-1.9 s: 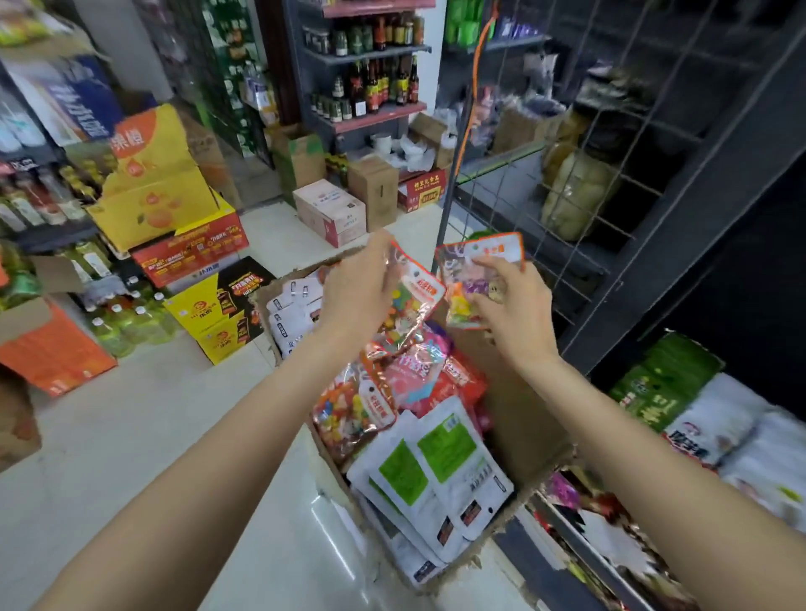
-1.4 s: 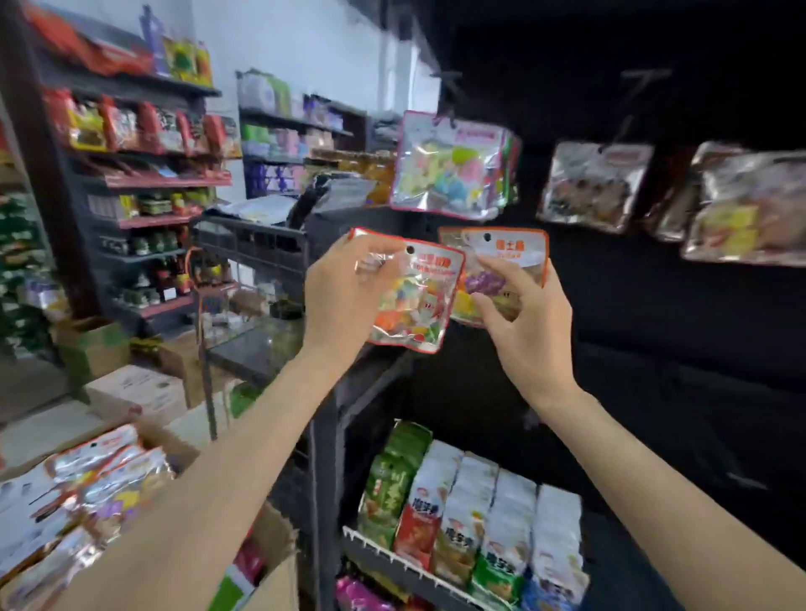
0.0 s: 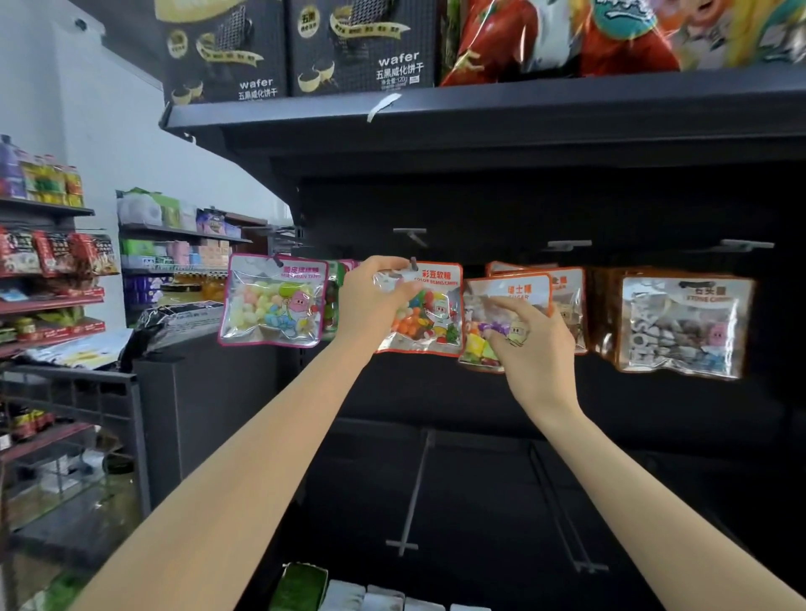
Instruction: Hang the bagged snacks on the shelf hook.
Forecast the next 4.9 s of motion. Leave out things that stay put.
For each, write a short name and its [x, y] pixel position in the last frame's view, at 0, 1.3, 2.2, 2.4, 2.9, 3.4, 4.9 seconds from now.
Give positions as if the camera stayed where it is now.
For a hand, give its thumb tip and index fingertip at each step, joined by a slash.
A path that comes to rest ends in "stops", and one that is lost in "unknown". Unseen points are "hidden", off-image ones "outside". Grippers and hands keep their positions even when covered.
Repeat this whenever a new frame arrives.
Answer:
red-edged jelly bean bag: [419, 309] [429, 295] stops
orange-edged fruit candy bag: [506, 320] [562, 299] [546, 324] [540, 323] [532, 309] [553, 309] [553, 309]
left hand: [417, 276]/[406, 257] [546, 297]/[545, 245] [540, 321]/[535, 268] [537, 319]/[528, 268] [528, 318]/[519, 268] [377, 377]/[381, 362] outside
right hand: [489, 325]/[492, 289] [563, 291]/[577, 248] [564, 306]/[574, 267] [558, 303]/[568, 267] [545, 319]/[551, 285] [412, 381]/[394, 377] outside

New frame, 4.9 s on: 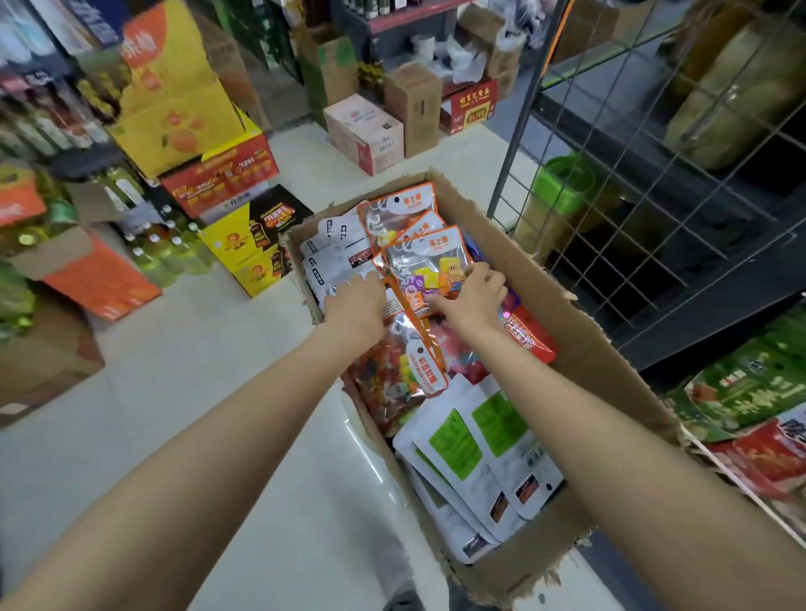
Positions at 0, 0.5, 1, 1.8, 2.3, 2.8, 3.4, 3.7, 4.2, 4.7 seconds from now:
red-edged jelly bean bag: [397, 365] [398, 363] [434, 327] hidden hidden hidden hidden hidden hidden hidden
orange-edged fruit candy bag: [431, 267] [469, 276] [522, 294] hidden hidden hidden hidden hidden hidden hidden
left hand: [381, 325]/[371, 288] [387, 325]/[383, 315] [439, 292]/[440, 295] unknown
right hand: [425, 296]/[465, 273] [475, 297]/[495, 281] [531, 316]/[512, 268] unknown

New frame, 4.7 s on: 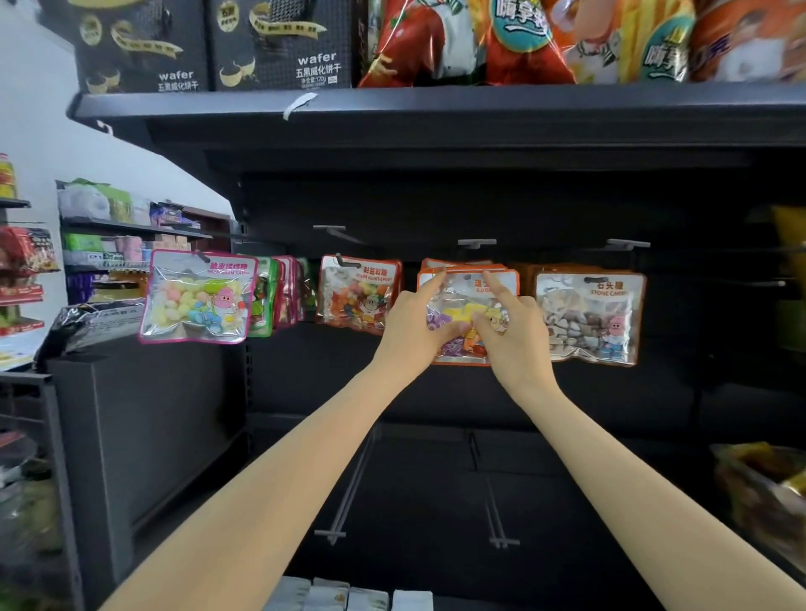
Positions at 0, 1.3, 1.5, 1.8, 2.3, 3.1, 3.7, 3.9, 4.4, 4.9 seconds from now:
orange-edged fruit candy bag: [467, 316] hidden hidden hidden hidden hidden [455, 293] [455, 293] [455, 293] hidden
orange-edged fruit candy bag: outside outside outside outside outside outside [368, 363] [429, 332] [470, 317] [468, 308]
orange-edged fruit candy bag: outside outside outside outside outside outside [323, 361] [355, 327] [374, 310] [385, 311]
left hand: [470, 318]/[444, 262] outside outside outside outside outside [296, 336]/[319, 319] [370, 315]/[352, 285] [383, 305]/[374, 266] [397, 304]/[385, 269]
right hand: [479, 308]/[490, 265] outside outside outside outside outside/[14, 424] [408, 325]/[410, 298] [441, 307]/[462, 273] [470, 294]/[487, 260] [462, 300]/[474, 270]

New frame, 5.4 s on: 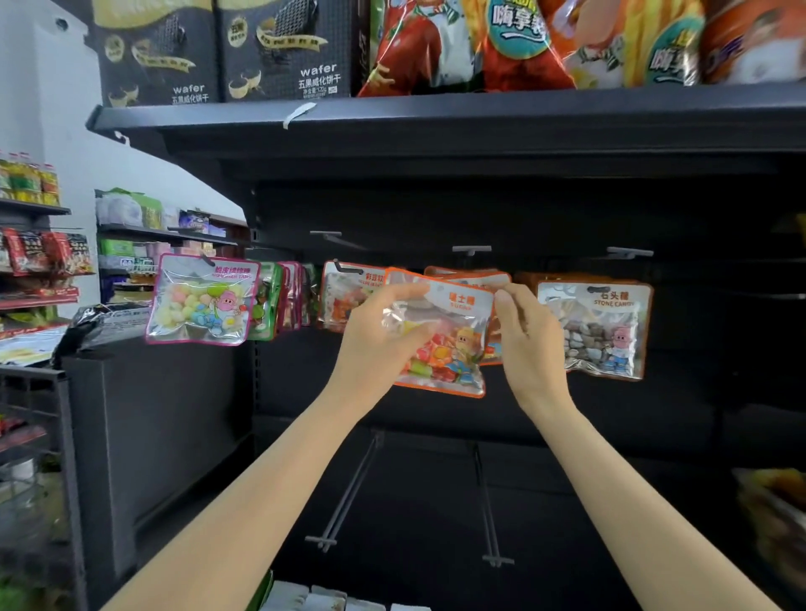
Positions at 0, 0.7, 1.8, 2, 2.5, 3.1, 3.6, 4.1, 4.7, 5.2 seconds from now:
orange-edged fruit candy bag: [436, 334] [464, 327] hidden hidden hidden hidden hidden [453, 317] stops
brown-edged stone candy bag: outside outside outside outside outside outside outside [355, 419] [611, 346] [615, 334]
brown-edged stone candy bag: hidden hidden hidden hidden outside outside outside [304, 437] [505, 368] [527, 368]
left hand: [442, 321]/[434, 284] [462, 320]/[450, 276] outside outside outside outside outside [317, 380]/[327, 389] [492, 303]/[471, 330] [503, 297]/[475, 319]
right hand: [498, 293]/[486, 280] [485, 308]/[495, 264] [15, 552]/outside outside outside outside outside [384, 394]/[384, 406] [632, 332]/[634, 291] [640, 323]/[648, 286]

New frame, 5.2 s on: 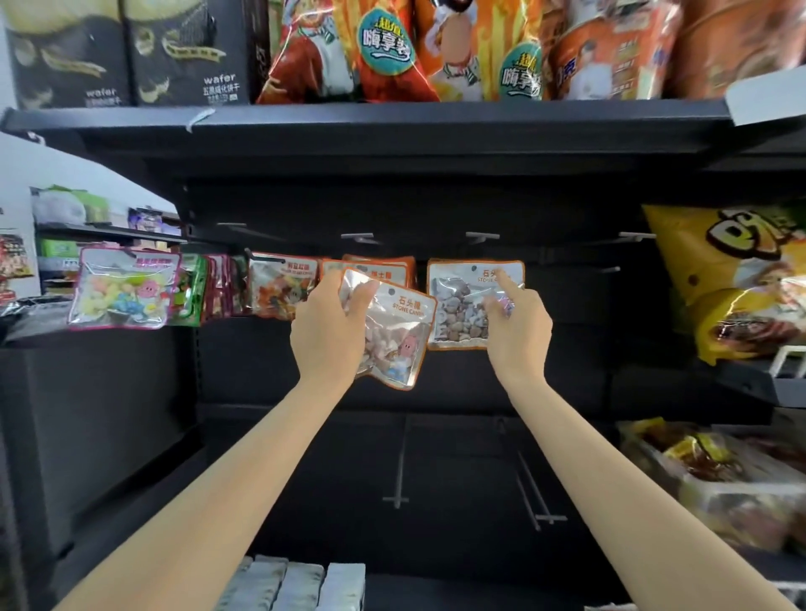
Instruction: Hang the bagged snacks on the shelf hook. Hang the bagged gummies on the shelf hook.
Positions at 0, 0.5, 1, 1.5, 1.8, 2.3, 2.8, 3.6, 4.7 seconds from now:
brown-edged stone candy bag: [387, 330] [414, 330] [471, 305] [473, 306] [472, 306] stops
left hand: [371, 274]/[355, 294] [396, 275]/[376, 307] [458, 283]/[450, 240] [457, 291]/[455, 255] [467, 310]/[461, 260] [398, 315]/[398, 299] outside outside outside
right hand: [496, 294]/[505, 264] [483, 306]/[497, 277] [497, 286]/[493, 255] [494, 293]/[500, 260] [477, 309]/[489, 278] [431, 322]/[418, 308] [33, 509]/[5, 513] outside outside

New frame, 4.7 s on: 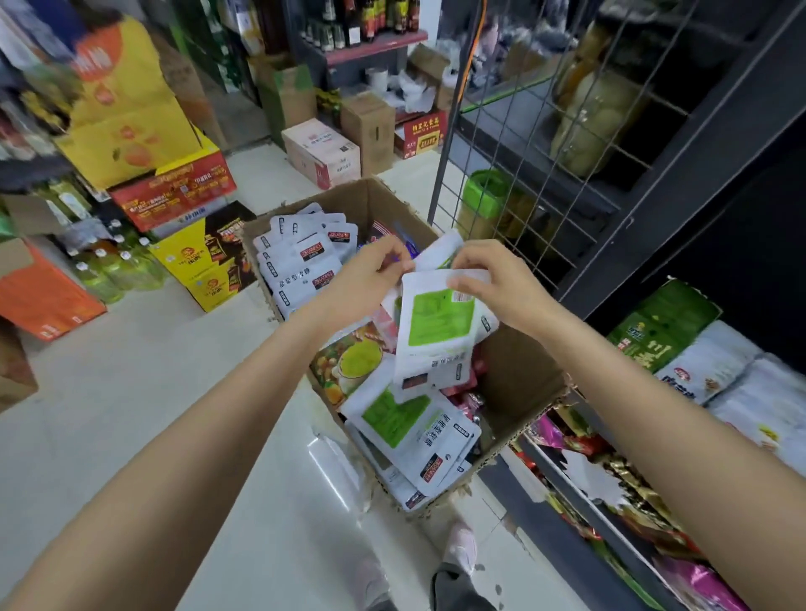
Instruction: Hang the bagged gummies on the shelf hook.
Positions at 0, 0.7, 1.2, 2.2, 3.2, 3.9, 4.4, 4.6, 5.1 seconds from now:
white and green gummy pouch: [437, 330] outside hidden hidden hidden hidden hidden hidden hidden
left hand: [411, 257]/[410, 267] outside unknown
right hand: [449, 277]/[456, 283] outside unknown

